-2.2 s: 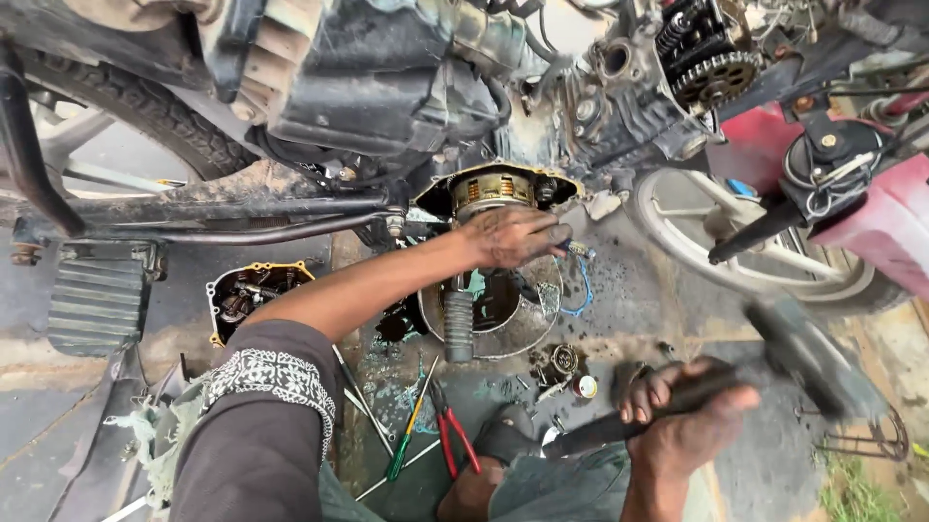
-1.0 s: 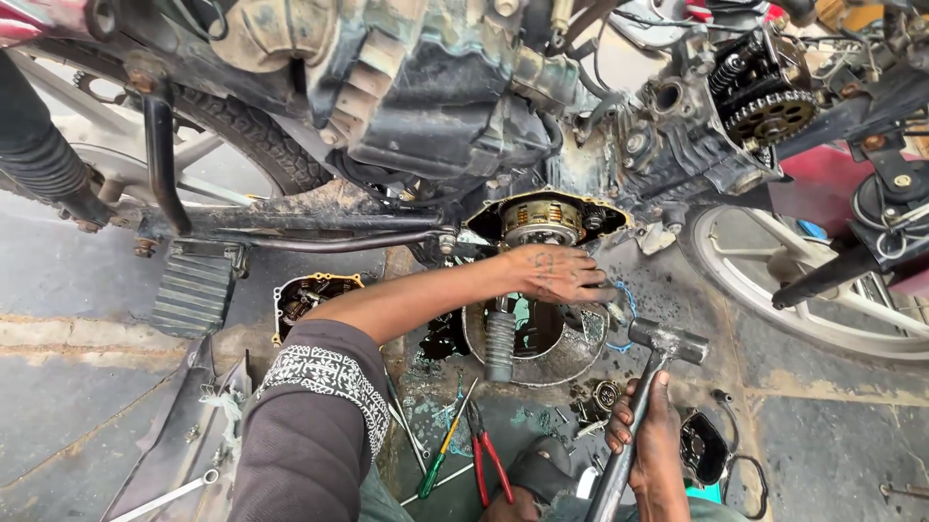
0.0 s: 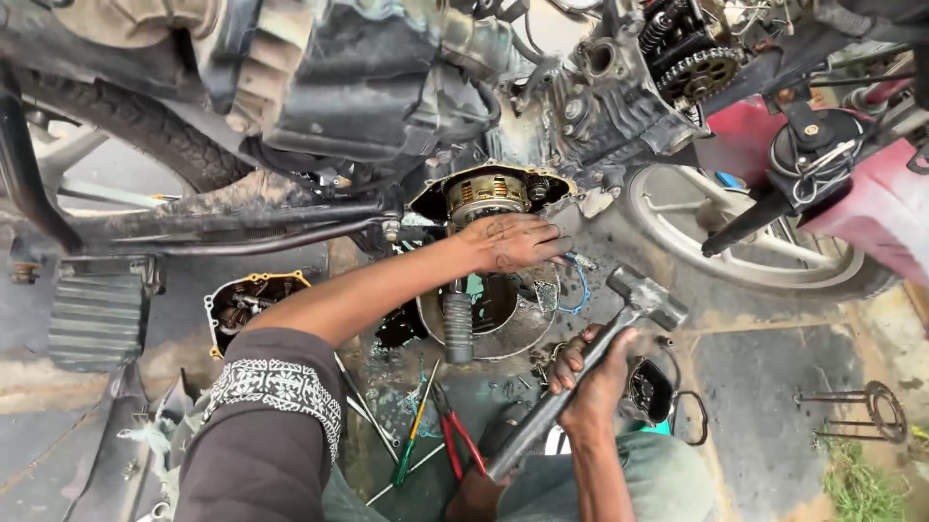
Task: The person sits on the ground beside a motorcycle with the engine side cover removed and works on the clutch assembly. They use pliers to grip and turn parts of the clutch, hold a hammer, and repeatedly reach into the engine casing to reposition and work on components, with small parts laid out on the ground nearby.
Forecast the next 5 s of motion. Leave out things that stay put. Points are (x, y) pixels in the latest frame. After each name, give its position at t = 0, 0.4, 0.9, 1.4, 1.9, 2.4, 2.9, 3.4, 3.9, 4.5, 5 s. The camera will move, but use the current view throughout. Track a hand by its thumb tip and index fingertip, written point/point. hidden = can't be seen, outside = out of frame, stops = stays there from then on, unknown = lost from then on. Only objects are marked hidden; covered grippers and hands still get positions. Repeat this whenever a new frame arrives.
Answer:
steel hammer: (591, 360) (582, 355) (702, 384) (629, 373) (612, 379) (579, 376) (570, 361) (602, 363) (617, 373) (619, 383) (597, 373)
blue-handled metal punch: (566, 254) (566, 251) (552, 248) (542, 261) (534, 273) (541, 273) (555, 261) (558, 261) (547, 255) (512, 283) (545, 260)
left hand: (541, 262)/(569, 242) (541, 254)/(572, 238) (543, 261)/(556, 235) (517, 280)/(529, 264) (528, 275)/(538, 266) (531, 268)/(552, 260) (541, 263)/(561, 251) (530, 262)/(556, 248) (520, 246)/(543, 232) (511, 283)/(531, 279) (528, 265)/(568, 252)
right hand: (634, 335)/(585, 338) (632, 328)/(583, 334) (732, 385)/(674, 367) (667, 342)/(620, 349) (648, 345)/(604, 358) (618, 341)/(575, 355) (618, 335)/(573, 342) (660, 334)/(607, 338) (657, 337)/(614, 346) (662, 345)/(619, 358) (634, 338)/(592, 356)

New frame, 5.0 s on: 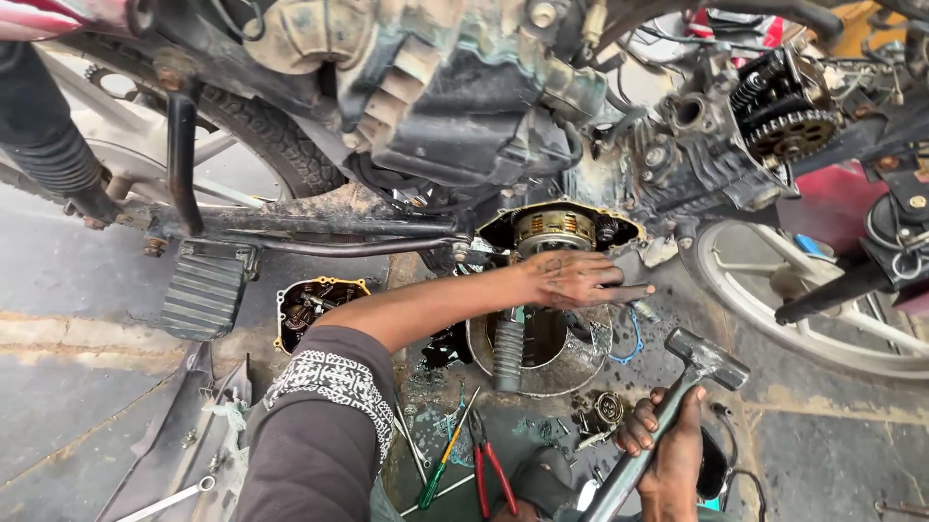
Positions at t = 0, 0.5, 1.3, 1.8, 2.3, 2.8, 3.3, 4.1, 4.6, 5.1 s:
steel hammer: (660, 421) (650, 391) (672, 417) (679, 431) (666, 413) (646, 406) (649, 401) (663, 428) (660, 424) (650, 410)
blue-handled metal punch: (617, 297) (629, 284) (622, 278) (576, 297) (611, 300) (622, 298) (624, 291) (552, 302) (591, 313) (585, 309)
left hand: (597, 299)/(642, 292) (618, 295)/(642, 269) (611, 291)/(630, 267) (575, 317)/(606, 317) (592, 298)/(625, 291) (595, 302)/(626, 290) (596, 290)/(626, 276) (551, 328)/(573, 327) (568, 307)/(602, 302) (572, 329)/(604, 323)
right hand: (705, 391)/(656, 402) (695, 378)/(652, 382) (731, 389)/(684, 388) (725, 396)/(676, 404) (707, 387)/(657, 397) (694, 389)/(640, 390) (693, 373)/(646, 385) (711, 397)/(664, 402) (701, 394)/(653, 402) (684, 384)/(640, 397)

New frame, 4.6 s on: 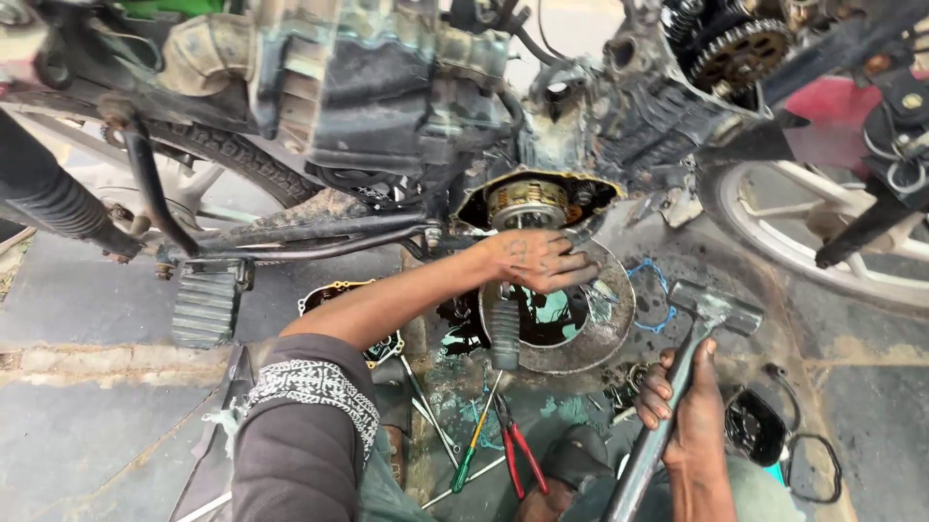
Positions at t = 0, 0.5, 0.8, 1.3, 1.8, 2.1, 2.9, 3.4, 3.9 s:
steel hammer: (675, 384) (642, 347) (639, 341) (631, 378) (657, 410) (691, 421) (664, 398) (632, 344) (616, 324)
blue-handled metal punch: (585, 277) (570, 266) (567, 261) (591, 229) (595, 231) (600, 229) (598, 254) (596, 243) (582, 240)
left hand: (562, 275)/(594, 264) (568, 296)/(597, 285) (570, 286)/(596, 270) (611, 251)/(624, 218) (600, 244)/(610, 216) (599, 240)/(607, 208) (594, 258)/(601, 233) (596, 250)/(601, 227) (592, 252)/(596, 226)
right hand: (716, 347)/(666, 362) (699, 339)/(653, 358) (698, 335)/(653, 356) (693, 345)/(648, 365) (691, 333)/(645, 354) (701, 330)/(652, 351) (689, 323)/(645, 345) (695, 330)/(655, 349) (690, 334)/(661, 344)

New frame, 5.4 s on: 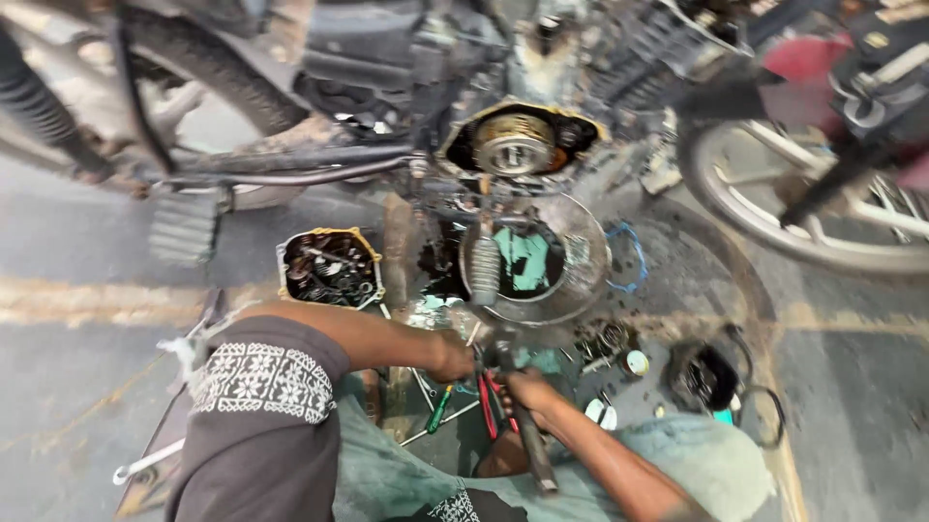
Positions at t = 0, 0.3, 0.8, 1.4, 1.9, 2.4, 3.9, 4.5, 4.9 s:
steel hammer: (517, 399) (497, 394) (525, 379) (484, 372) stops
red-handled pliers: (491, 403) (491, 403) (491, 403) (491, 403) (491, 403) (468, 366) (515, 239) (501, 214) (495, 200)
blue-handled metal punch: (464, 362) hidden hidden hidden (424, 351) stops
left hand: (455, 371)/(449, 369) (432, 366)/(439, 363) (448, 371)/(446, 372) (479, 345)/(481, 339) (499, 133)/(476, 147) (480, 122)/(466, 137) (482, 130)/(475, 148) (478, 148)/(470, 166) (481, 142)/(471, 164)
right hand: (496, 376)/(496, 383) (492, 363)/(492, 374) (510, 379)/(523, 384) (478, 354)/(478, 351) (452, 350)/(452, 350) (470, 335)/(462, 339) (487, 249)/(492, 232) (480, 222)/(475, 233) (482, 212)/(473, 218)

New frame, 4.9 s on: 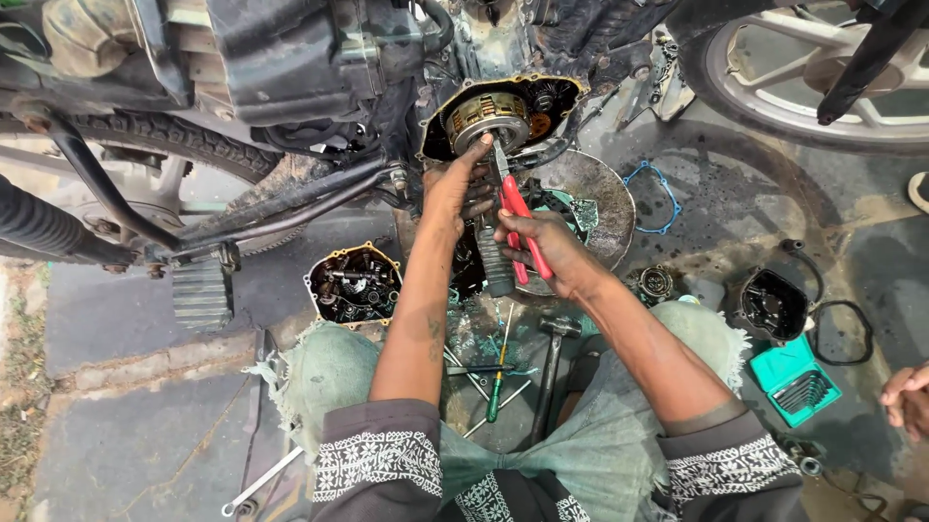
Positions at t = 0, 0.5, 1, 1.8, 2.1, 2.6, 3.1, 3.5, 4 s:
red-handled pliers: (515, 215) (517, 216) (513, 223) (512, 226) (517, 226) (513, 231) (509, 361) (503, 412) (471, 409)
left hand: (487, 139)/(483, 162) (496, 141)/(475, 149) (494, 139)/(472, 152) (494, 143)/(484, 157) (500, 144)/(477, 162) (496, 144)/(479, 156) (508, 135)/(492, 160) (512, 140)/(458, 155) (521, 142)/(471, 152)
right hand: (506, 216)/(499, 223) (503, 238)/(494, 221) (499, 230)/(486, 216) (501, 262)/(503, 240) (510, 262)/(508, 247) (512, 270)/(502, 252) (526, 395)/(531, 391) (519, 413)/(523, 398) (512, 187)/(515, 173)

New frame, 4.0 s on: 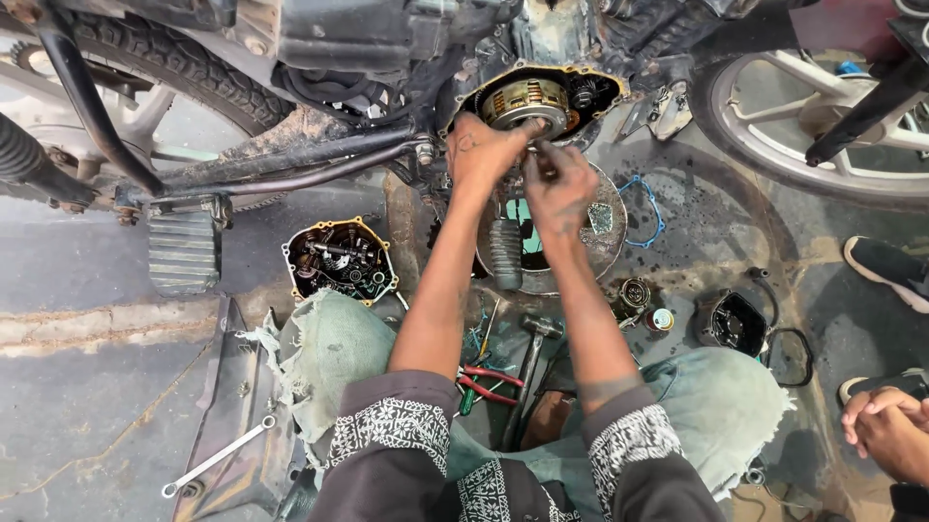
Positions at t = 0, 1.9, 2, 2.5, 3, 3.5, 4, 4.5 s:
blue-handled metal punch: hidden hidden hidden hidden (620, 167) (594, 62) (590, 98) (594, 91)
right hand: (519, 171)/(524, 158) (480, 377)/(476, 347) (475, 385)/(470, 352) (478, 351)/(482, 350) (591, 193)/(608, 163) (595, 195)/(602, 186) (569, 204)/(574, 198) (537, 234)/(548, 236)

